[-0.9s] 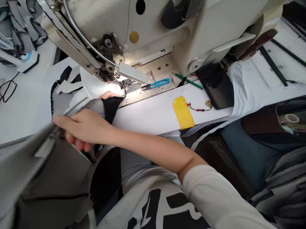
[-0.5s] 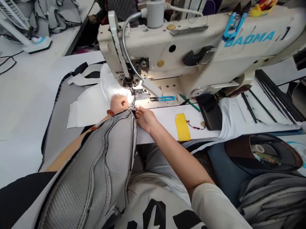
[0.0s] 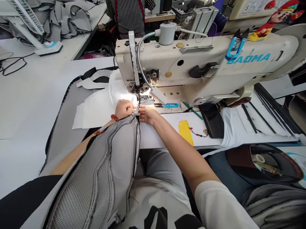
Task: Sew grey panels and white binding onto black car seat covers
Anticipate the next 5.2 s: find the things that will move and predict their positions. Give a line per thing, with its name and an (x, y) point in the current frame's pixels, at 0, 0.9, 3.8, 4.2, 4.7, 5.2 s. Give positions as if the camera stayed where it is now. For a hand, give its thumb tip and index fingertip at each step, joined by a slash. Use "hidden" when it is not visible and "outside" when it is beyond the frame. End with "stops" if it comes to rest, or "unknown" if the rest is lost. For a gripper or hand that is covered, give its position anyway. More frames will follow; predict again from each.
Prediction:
black and grey seat cover with orange tab: (96, 162) (102, 172) (98, 152) stops
white binding strip: hidden hidden hidden (192, 158) (179, 159) (155, 148)
left hand: (129, 109)/(131, 111) (133, 112)/(139, 109) (147, 159)/(144, 161) (155, 159)/(164, 160) (163, 174)/(165, 167) (148, 114)/(149, 119)

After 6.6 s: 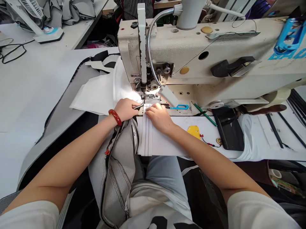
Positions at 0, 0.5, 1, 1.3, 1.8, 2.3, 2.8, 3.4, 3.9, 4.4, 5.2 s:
black and grey seat cover with orange tab: (108, 149) (113, 148) (109, 146) (106, 145) (102, 153) (105, 151) (107, 152) (85, 124) (82, 133) (89, 125) (86, 120)
white binding strip: (146, 130) (143, 134) (145, 135) (147, 129) (149, 131) (150, 133) (146, 136) (140, 139) (148, 136) (149, 133) (141, 134)
right hand: (146, 115)/(145, 114) (143, 119)/(143, 112) (143, 119)/(144, 106) (151, 114)/(147, 113) (147, 111)/(141, 106) (145, 110)/(142, 103) (129, 188)/(125, 181) (140, 127)/(147, 110) (146, 121)/(145, 111) (145, 107)/(143, 110) (126, 139)/(132, 119)

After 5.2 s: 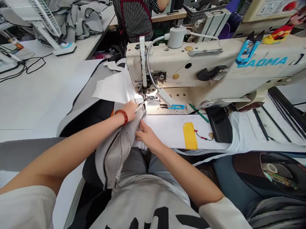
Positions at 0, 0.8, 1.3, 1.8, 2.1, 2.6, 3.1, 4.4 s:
black and grey seat cover with orange tab: (103, 114) (96, 109) (100, 111) (103, 107) (102, 100) (100, 104) (100, 105) (101, 102)
white binding strip: (143, 130) (147, 132) (151, 134) (147, 126) (145, 127) (139, 138) (143, 133) (148, 137)
left hand: (131, 112)/(136, 110) (138, 110)/(140, 111) (143, 117)/(144, 114) (143, 109)/(144, 109) (134, 108)/(137, 106) (142, 113)/(142, 111) (139, 116)/(143, 112) (136, 111)/(139, 108)
right hand: (132, 132)/(136, 117) (146, 118)/(149, 106) (148, 120)/(145, 106) (147, 126)/(141, 120) (136, 131)/(135, 120) (124, 112)/(125, 111) (141, 122)/(141, 116) (149, 179)/(146, 173)

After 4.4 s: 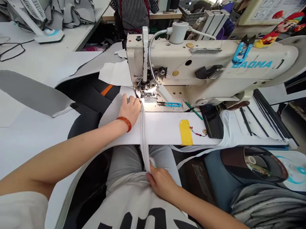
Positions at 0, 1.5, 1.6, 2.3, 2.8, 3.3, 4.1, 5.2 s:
black and grey seat cover with orange tab: (96, 95) (99, 95) (98, 95) (93, 96) (97, 98) (101, 93) (98, 97) (104, 87)
white binding strip: (144, 134) (141, 128) (141, 128) (140, 131) (139, 132) (140, 129) (141, 131) (134, 122)
blue thread snips: (171, 105) (171, 105) (171, 105) (171, 105) (171, 105) (171, 105) (171, 105) (162, 109)
left hand: (134, 107)/(137, 104) (142, 106)/(142, 104) (141, 105)/(142, 103) (138, 108)/(139, 108) (141, 115)/(143, 112) (142, 108)/(142, 106) (140, 119)/(143, 116) (137, 110)/(140, 109)
right hand: (147, 176)/(143, 169) (145, 109)/(142, 102) (145, 108)/(142, 102) (143, 111)/(150, 101) (146, 115)/(142, 103) (144, 109)/(141, 102) (144, 120)/(147, 106) (163, 108)/(156, 104)

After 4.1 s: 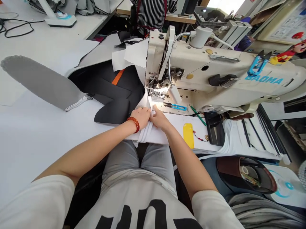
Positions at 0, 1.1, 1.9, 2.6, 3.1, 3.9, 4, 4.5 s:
black and grey seat cover with orange tab: (108, 89) (147, 74) (130, 73) (123, 78) (132, 77) (125, 72) (127, 69) (111, 68)
white binding strip: (144, 129) (139, 119) (143, 100) (146, 104) (147, 99) (146, 93) stops
blue thread snips: (177, 107) (167, 110) (182, 116) stops
left hand: (146, 117)/(148, 114) (144, 107)/(147, 107) (136, 111)/(142, 111) (142, 112)/(146, 114) (146, 105)/(148, 106) (146, 99)/(147, 102) (146, 102)/(147, 104) (99, 74)/(90, 70)
right hand: (150, 119)/(154, 106) (169, 109)/(163, 105) (163, 109)/(159, 106) (152, 102)/(149, 101) (151, 102)/(149, 100) (152, 102)/(150, 100) (152, 101)/(149, 100) (150, 104)/(148, 102)

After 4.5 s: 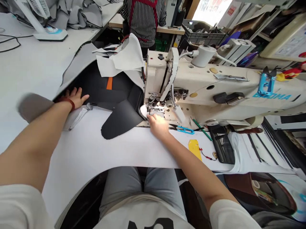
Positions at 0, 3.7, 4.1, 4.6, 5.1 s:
black and grey seat cover with orange tab: (105, 92) (5, 125) stops
green pencil: (202, 130) (202, 130) (199, 127) (197, 156) (157, 151)
left hand: (93, 92)/(83, 87) (154, 212)/(167, 215) (140, 164)/(149, 160) (143, 165)/(150, 161) (144, 168)/(150, 162)

